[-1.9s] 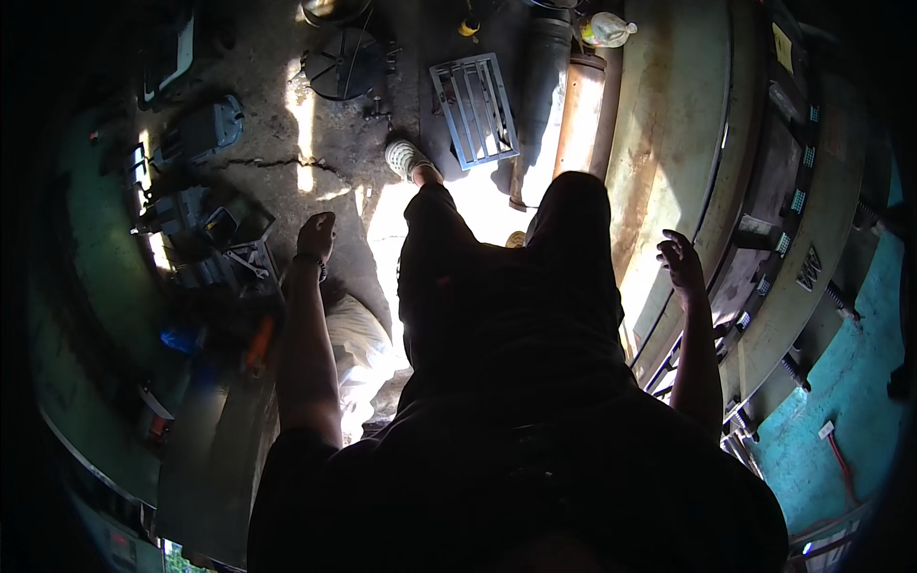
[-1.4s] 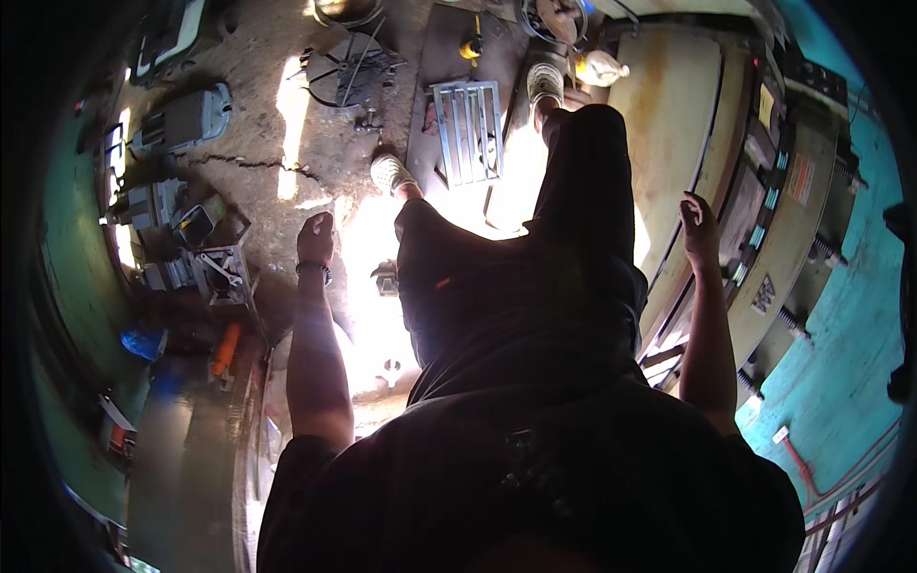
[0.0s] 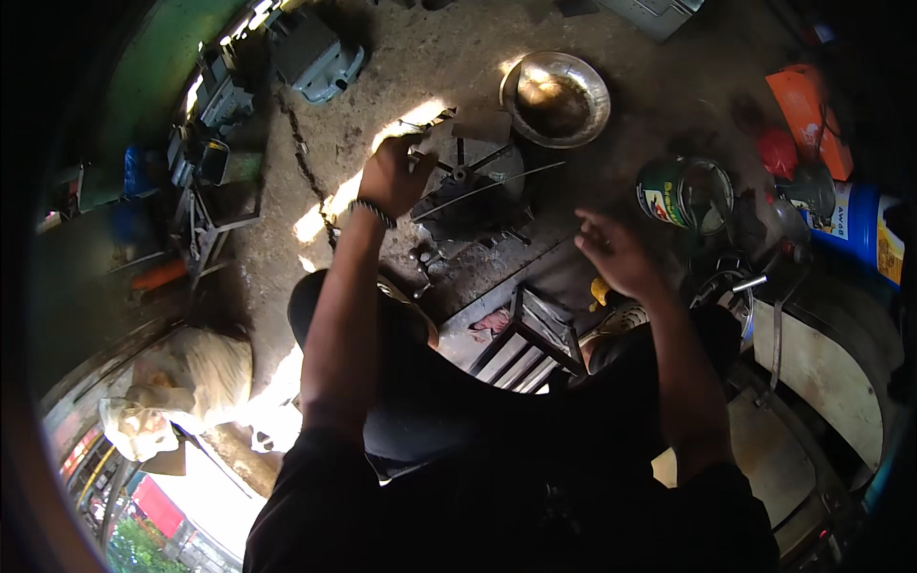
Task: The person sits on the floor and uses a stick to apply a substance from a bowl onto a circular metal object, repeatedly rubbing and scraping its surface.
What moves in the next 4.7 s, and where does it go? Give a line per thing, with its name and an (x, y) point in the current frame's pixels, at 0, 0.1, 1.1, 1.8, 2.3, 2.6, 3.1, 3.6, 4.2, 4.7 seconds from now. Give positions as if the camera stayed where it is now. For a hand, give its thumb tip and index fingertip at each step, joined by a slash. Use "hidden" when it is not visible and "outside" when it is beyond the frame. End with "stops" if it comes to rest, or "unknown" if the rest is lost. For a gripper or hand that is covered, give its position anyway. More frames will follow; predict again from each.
thin metal rod: (489, 186) (489, 186) (489, 186) (467, 219) (484, 186) (482, 188) (499, 133) (538, 171) (558, 192) (532, 212)
dark cloth rag: (470, 209) (470, 209) (470, 209) (470, 209) (470, 209) (471, 203) (463, 201) (440, 220) (467, 205) (467, 202)
left hand: (433, 164)/(424, 149) (430, 127)/(420, 109) (516, 77)/(518, 74) (339, 163)/(344, 151) (473, 254)/(463, 247) (479, 226)/(473, 223) (470, 214)/(443, 224) (422, 221)/(414, 223) (460, 215)/(440, 211) (466, 220)/(450, 212)
right hand: (586, 248)/(588, 224) (577, 221)/(582, 194) unknown

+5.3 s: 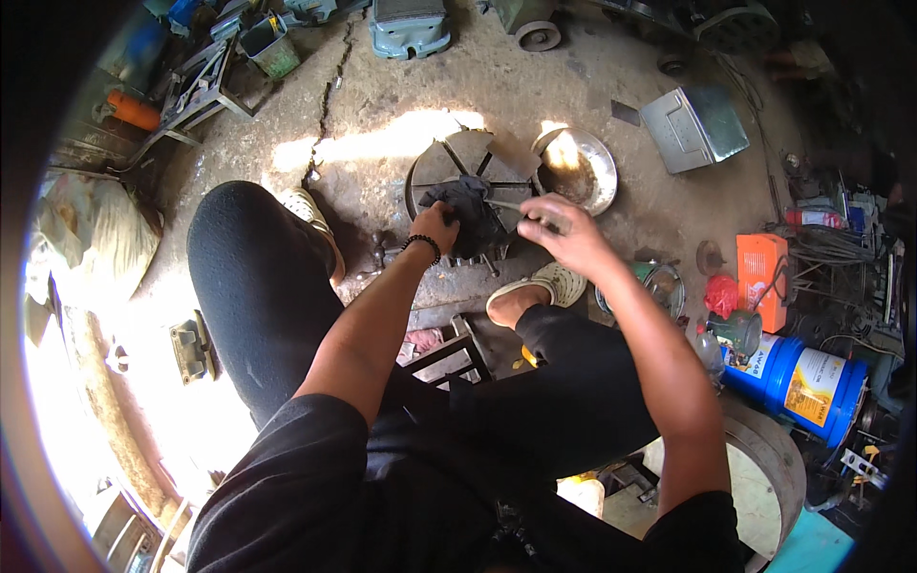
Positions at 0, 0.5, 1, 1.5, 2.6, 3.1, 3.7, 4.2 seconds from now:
thin metal rod: (527, 212) (530, 215) (546, 261) (576, 205) (570, 243) (630, 232) (543, 202) (517, 219)
dark cloth rag: (464, 208) (467, 217) (490, 247) (485, 192) (491, 237) (541, 203) (467, 199) (469, 199)
left hand: (456, 223)/(447, 211) (463, 234)/(451, 212) (490, 267)/(482, 250) (481, 202)/(477, 189) (482, 261)/(487, 244) (524, 238)/(540, 219) (456, 224)/(458, 204) (461, 224)/(461, 206)
right hand: (529, 216)/(524, 208) (542, 177)/(532, 206) (562, 221)/(545, 251) (620, 183)/(579, 202) (597, 211)/(573, 236) (671, 214)/(627, 226) (573, 172)/(545, 196) (516, 187)/(507, 216)

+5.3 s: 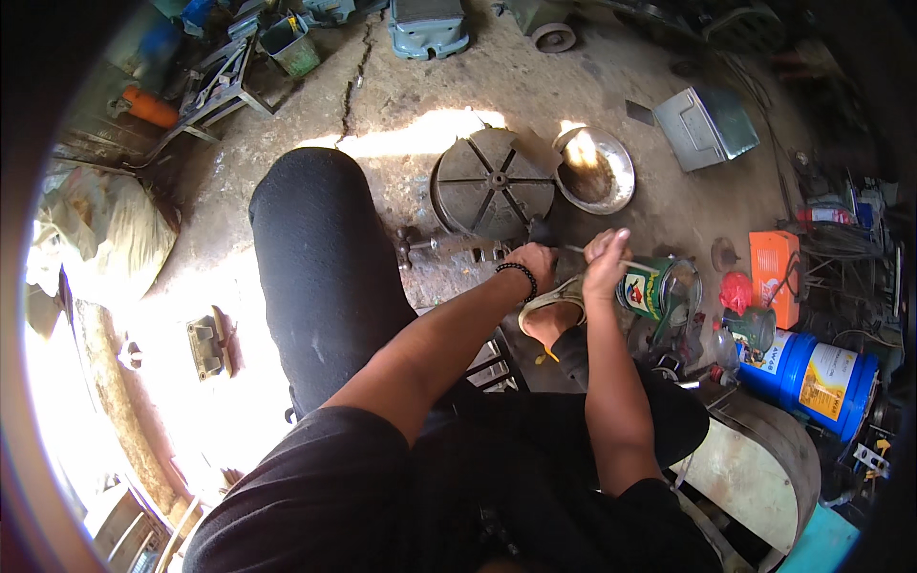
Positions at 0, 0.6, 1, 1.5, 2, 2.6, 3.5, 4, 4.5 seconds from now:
thin metal rod: (605, 258) (600, 220) (576, 209) (580, 202) (542, 206) (514, 258) (549, 269) (602, 240) (573, 194)
dark cloth rag: (542, 238) (492, 226) (501, 223) (497, 214) (493, 209) (492, 206) (521, 246) (518, 205) (500, 215)
left hand: (551, 270)/(555, 257) (485, 219)/(477, 216) (499, 217)/(496, 210) (477, 212)/(473, 207) (488, 216)/(479, 207) (488, 226)/(479, 215) (519, 252)/(517, 247) (516, 208)/(510, 206) (488, 201)/(484, 201)
right hand: (626, 230)/(603, 249) (628, 197)/(599, 212) (597, 181)/(571, 203) (601, 175)/(575, 195) (539, 179)/(530, 205) (489, 236)/(491, 241) (538, 248)/(538, 262) (619, 210)/(595, 231) (594, 168)/(569, 191)

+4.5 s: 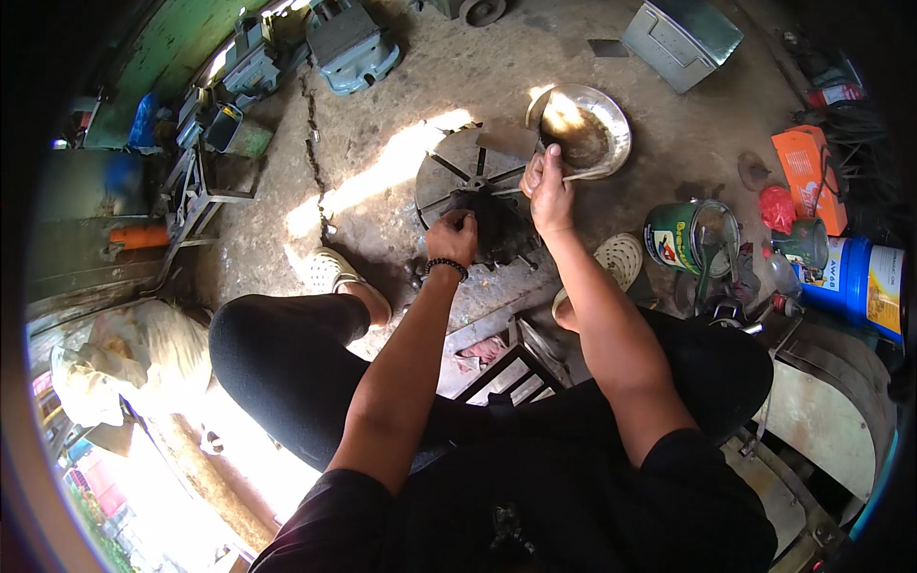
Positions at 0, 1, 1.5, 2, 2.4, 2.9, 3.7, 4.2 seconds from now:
thin metal rod: (547, 182) (578, 188) (589, 195) (596, 215) (625, 192) (547, 194) (525, 260) (596, 251)
dark cloth rag: (489, 223) (493, 223) (508, 239) (519, 246) (508, 217) (483, 208) (481, 206) (534, 241)
left hand: (471, 215)/(469, 215) (471, 221)/(470, 217) (492, 239)/(489, 238) (514, 253)/(506, 249) (505, 224)/(496, 224) (474, 215)/(466, 215) (483, 229)/(476, 218) (532, 253)/(529, 250)
right hand: (557, 144)/(542, 179) (598, 156)/(575, 181) (597, 157)/(583, 187) (599, 182)/(585, 210) (647, 159)/(616, 187) (550, 161)/(534, 192) (495, 235)/(502, 245) (598, 217)/(589, 247)

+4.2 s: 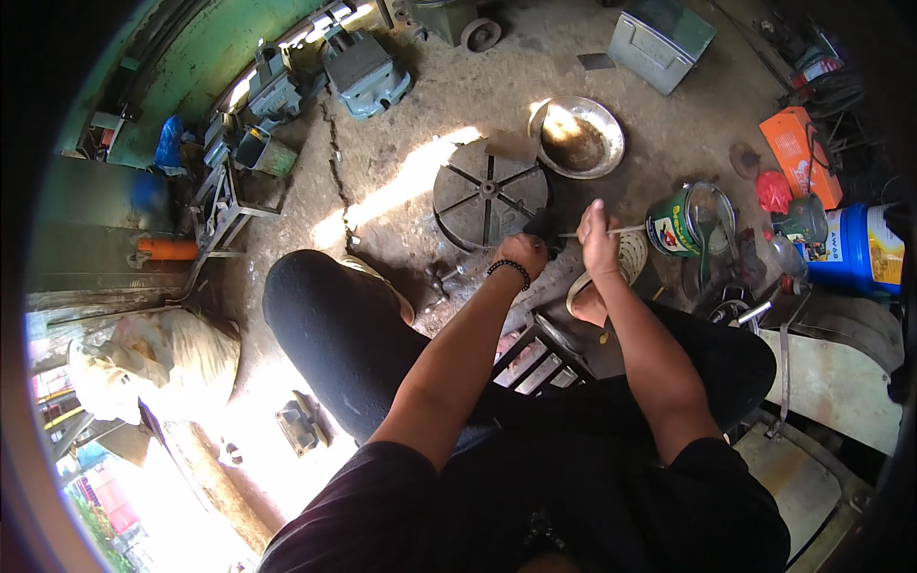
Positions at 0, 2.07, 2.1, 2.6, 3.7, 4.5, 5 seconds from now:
thin metal rod: (599, 232) (574, 208) (574, 204) (560, 193) (562, 289) (548, 247) (548, 248)
dark cloth rag: (545, 236) (477, 237) (477, 237) (477, 237) (489, 243) (492, 260) (491, 264)
left hand: (543, 246)/(541, 244) (532, 245)/(537, 250) (533, 243)/(538, 248) (533, 252)/(534, 265) (483, 254)/(460, 238) (491, 236)/(469, 241) (492, 243)/(468, 247)
right hand: (597, 201)/(593, 230) (577, 217)/(565, 211) (579, 212)/(567, 206) (559, 197)/(549, 191) (576, 304)/(572, 290) (569, 271)/(556, 257) (577, 271)/(558, 255)

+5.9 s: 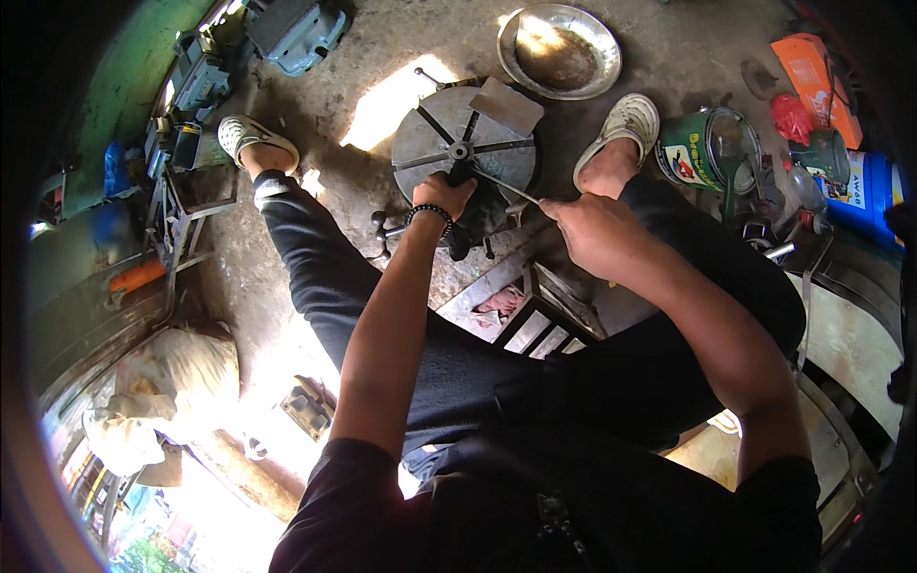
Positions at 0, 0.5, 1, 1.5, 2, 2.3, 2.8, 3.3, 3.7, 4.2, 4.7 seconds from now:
thin metal rod: (536, 201) (561, 211) (535, 200) (540, 193) (541, 193) (544, 189) (584, 232) (562, 212) (625, 211) (534, 197) (536, 192)
dark cloth rag: (470, 208) (486, 211) (474, 209) (479, 207) (484, 203) (493, 210) (513, 249) (472, 184) (496, 180) (476, 195) (481, 191)
left hand: (477, 184)/(448, 183) (487, 184)/(466, 184) (476, 173)/(455, 177) (480, 172)/(456, 166) (476, 190)/(466, 182) (483, 196)/(475, 192) (506, 229)/(498, 220) (474, 192)/(468, 175) (493, 199)/(480, 171) (475, 205)/(457, 176) (469, 192)/(460, 164)
right hand: (570, 224)/(550, 205) (593, 241)/(577, 219) (574, 224)/(549, 204) (579, 218)/(548, 196) (576, 211)/(562, 207) (587, 213)/(577, 210) (621, 255)/(596, 235) (608, 240)/(581, 217) (669, 255)/(650, 224) (575, 218)/(553, 202) (572, 212)/(550, 195)

